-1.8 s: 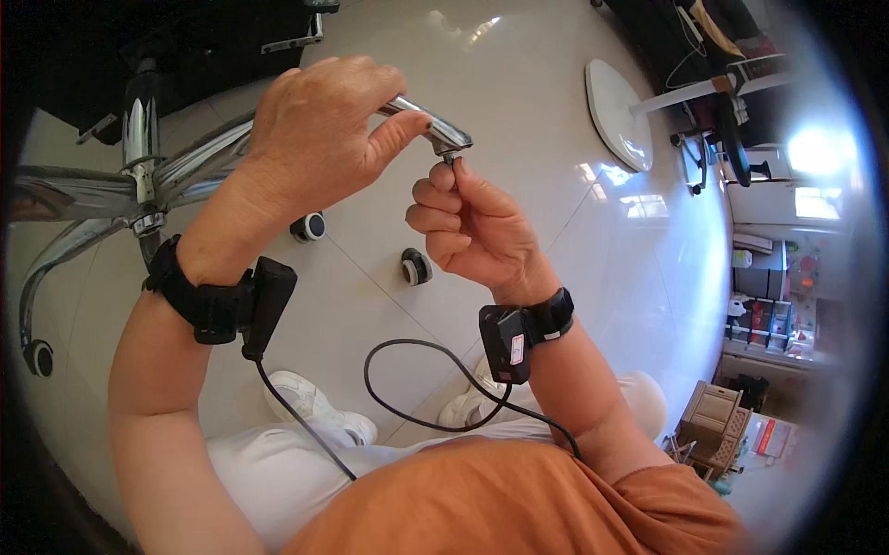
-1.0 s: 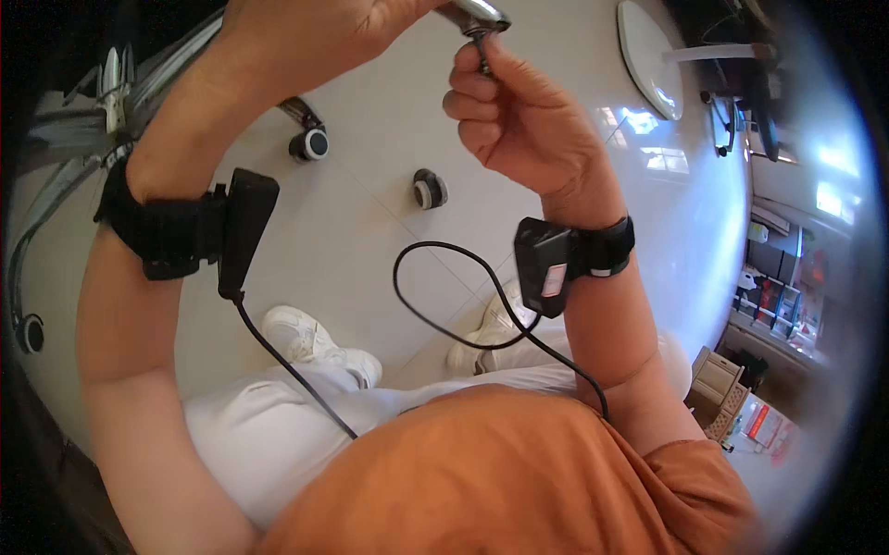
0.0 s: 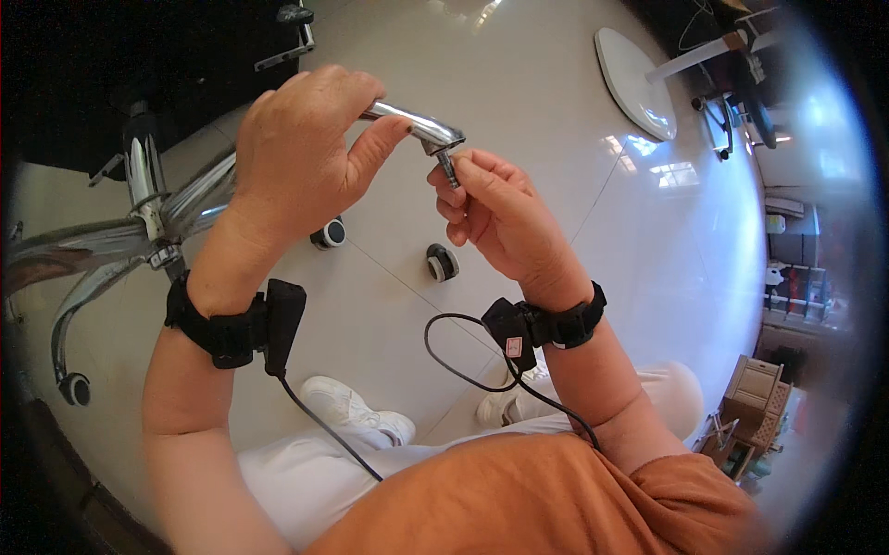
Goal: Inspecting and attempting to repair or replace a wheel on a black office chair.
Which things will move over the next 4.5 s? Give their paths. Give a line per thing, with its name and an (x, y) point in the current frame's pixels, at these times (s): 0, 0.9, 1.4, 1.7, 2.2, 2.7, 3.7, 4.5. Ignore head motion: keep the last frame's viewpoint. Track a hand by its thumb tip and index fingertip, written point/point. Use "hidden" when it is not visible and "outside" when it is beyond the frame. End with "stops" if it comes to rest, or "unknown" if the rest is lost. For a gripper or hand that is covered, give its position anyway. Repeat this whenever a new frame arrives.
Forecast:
black and white caster wheel: (442, 262) (442, 262) (442, 262) (439, 258) (414, 241) (430, 243) (472, 230) (450, 222)
left hand: (402, 122)/(371, 98) (391, 125)/(362, 95) (383, 122)/(373, 83) (375, 117)/(368, 81) (402, 110)/(365, 85) (401, 122)/(377, 83) (391, 124)/(363, 91) (388, 123)/(362, 92)
right hand: (455, 158)/(440, 181) (421, 222)/(439, 223) (428, 252)/(456, 254) (427, 273)/(452, 255) (424, 267)/(395, 220) (466, 261)/(384, 223) (466, 274)/(422, 189) (438, 272)/(400, 200)

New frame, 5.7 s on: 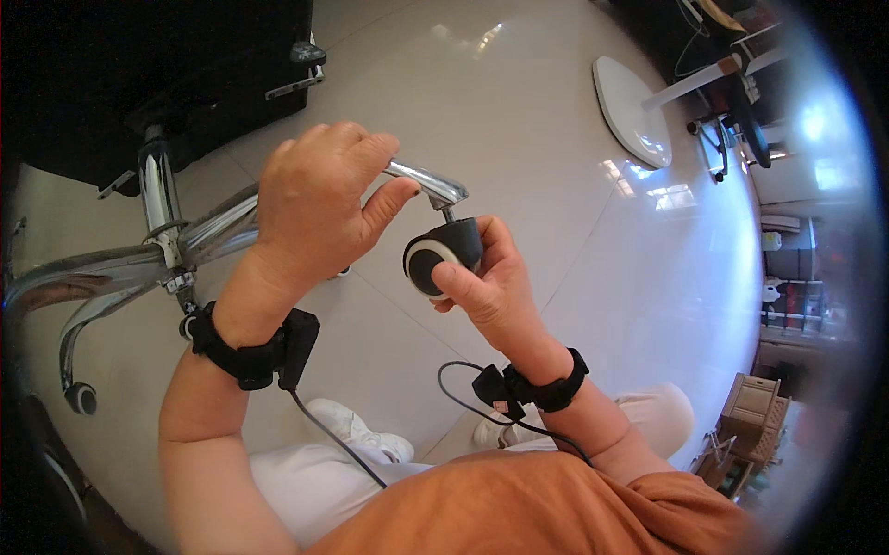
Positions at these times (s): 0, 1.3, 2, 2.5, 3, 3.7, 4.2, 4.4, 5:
black and white caster wheel: (442, 257) (477, 242) (462, 243) (478, 247) (358, 250) (363, 272) (408, 289) (430, 299) (450, 291)
left hand: (414, 187)/(387, 150) (488, 279)/(463, 223) (408, 253)/(393, 261) (389, 242)/(368, 256) (338, 254)/(353, 231) (333, 286)/(334, 252) (401, 302)/(402, 264) (427, 311)/(417, 278) (446, 318)/(431, 269)
right hand: (433, 264)/(451, 241) (519, 248)/(515, 222) (502, 222)/(459, 217) (434, 327)/(454, 307) (426, 265)/(446, 229) (378, 270)/(368, 250) (420, 278)/(404, 259) (438, 297)/(421, 273) (467, 322)/(449, 253)

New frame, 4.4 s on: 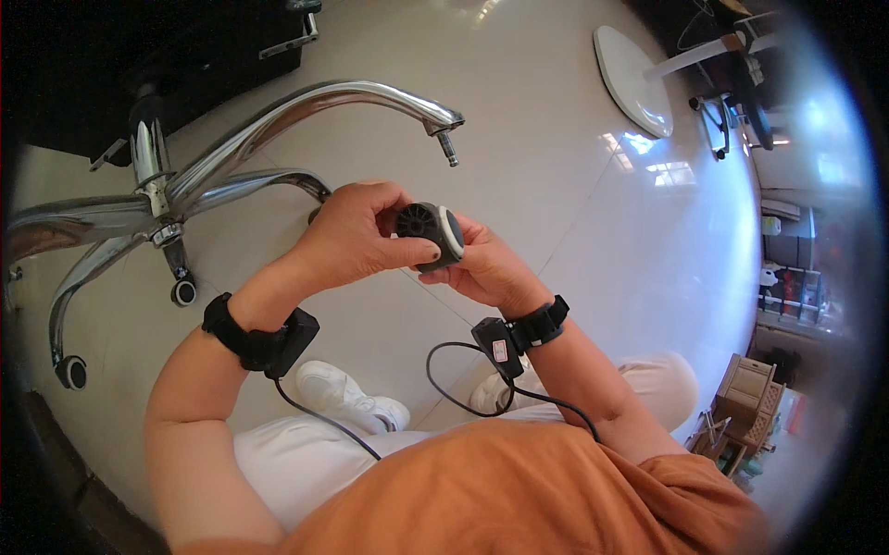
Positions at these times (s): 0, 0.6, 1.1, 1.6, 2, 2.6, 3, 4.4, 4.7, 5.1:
black and white caster wheel: (429, 234) (452, 220) (452, 198) (458, 186) (444, 170) (437, 157) (448, 157) (468, 166) (457, 168) (444, 168)
left hand: (426, 255)/(415, 222) (446, 260)/(430, 211) (442, 255)/(439, 186) (421, 231)/(435, 169) (416, 194)/(446, 166) (447, 206)/(454, 175) (456, 225)/(429, 152) (398, 177)/(390, 165) (444, 181)/(460, 150) (466, 174)/(471, 151)
right hand: (438, 243)/(420, 218) (469, 265)/(450, 195) (451, 245)/(455, 214) (456, 238)/(476, 227) (477, 214)/(483, 180) (476, 191)/(470, 165) (483, 152)/(445, 165) (514, 148)/(438, 161) (485, 152)/(423, 174) (489, 171)/(481, 184)

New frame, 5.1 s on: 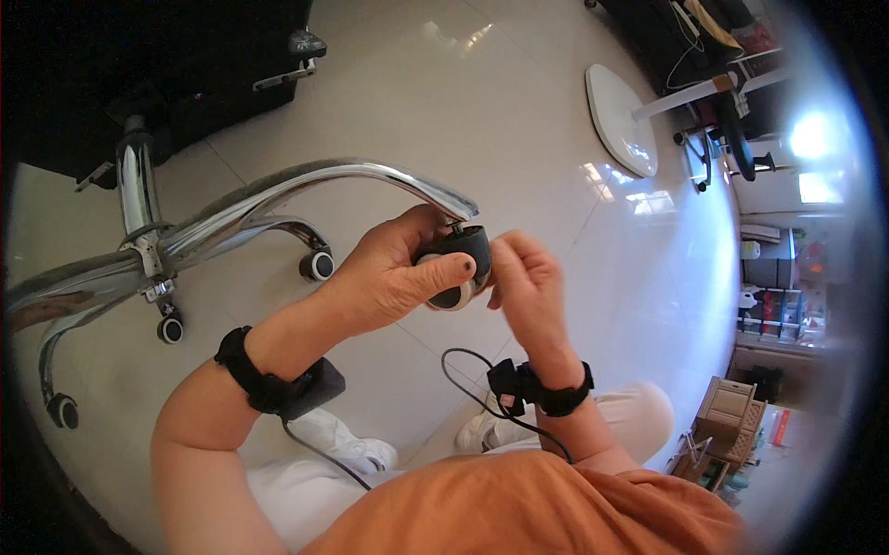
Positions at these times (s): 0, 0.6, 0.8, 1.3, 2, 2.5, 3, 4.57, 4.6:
black and white caster wheel: (456, 265) (456, 266) (454, 265) (478, 251) (447, 262) (474, 254) (490, 260) stops
left hand: (473, 261)/(473, 225) (459, 292)/(420, 231) (437, 261)/(419, 228) (478, 259)/(460, 245) (463, 283)/(450, 264) (458, 277)/(428, 262) (445, 247)/(457, 269) (461, 252)/(458, 253) (455, 256)/(448, 258)
right hand: (488, 244)/(479, 254) (449, 302)/(478, 224) (437, 298)/(479, 230) (458, 282)/(521, 230) (431, 306)/(459, 275) (445, 278)/(487, 234) (500, 301)/(506, 234) (455, 296)/(503, 221) (449, 289)/(502, 220)

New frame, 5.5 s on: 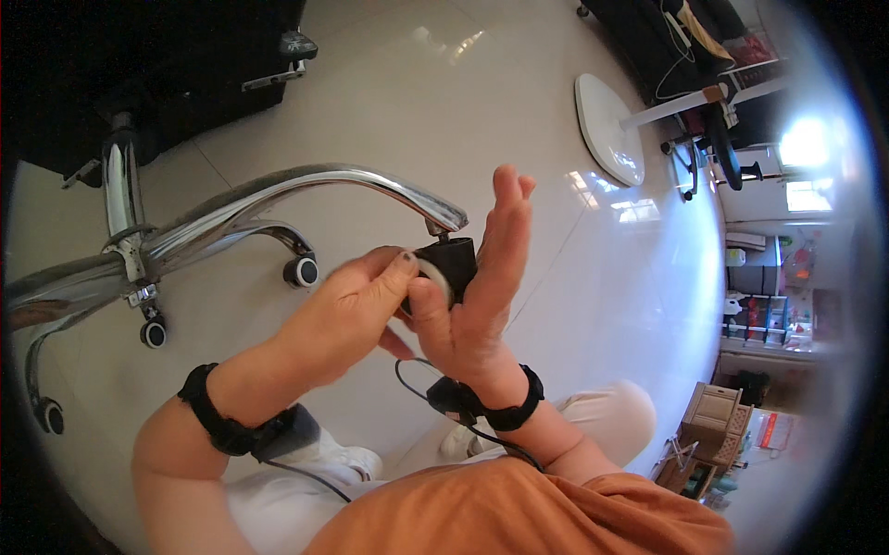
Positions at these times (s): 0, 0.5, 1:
black and white caster wheel: (443, 272) (459, 259) (456, 278)
left hand: (416, 261)/(430, 261) (478, 291)/(469, 218) (403, 260)/(411, 255)
right hand: (420, 276)/(519, 195) (471, 279)/(483, 217) (455, 297)/(466, 258)

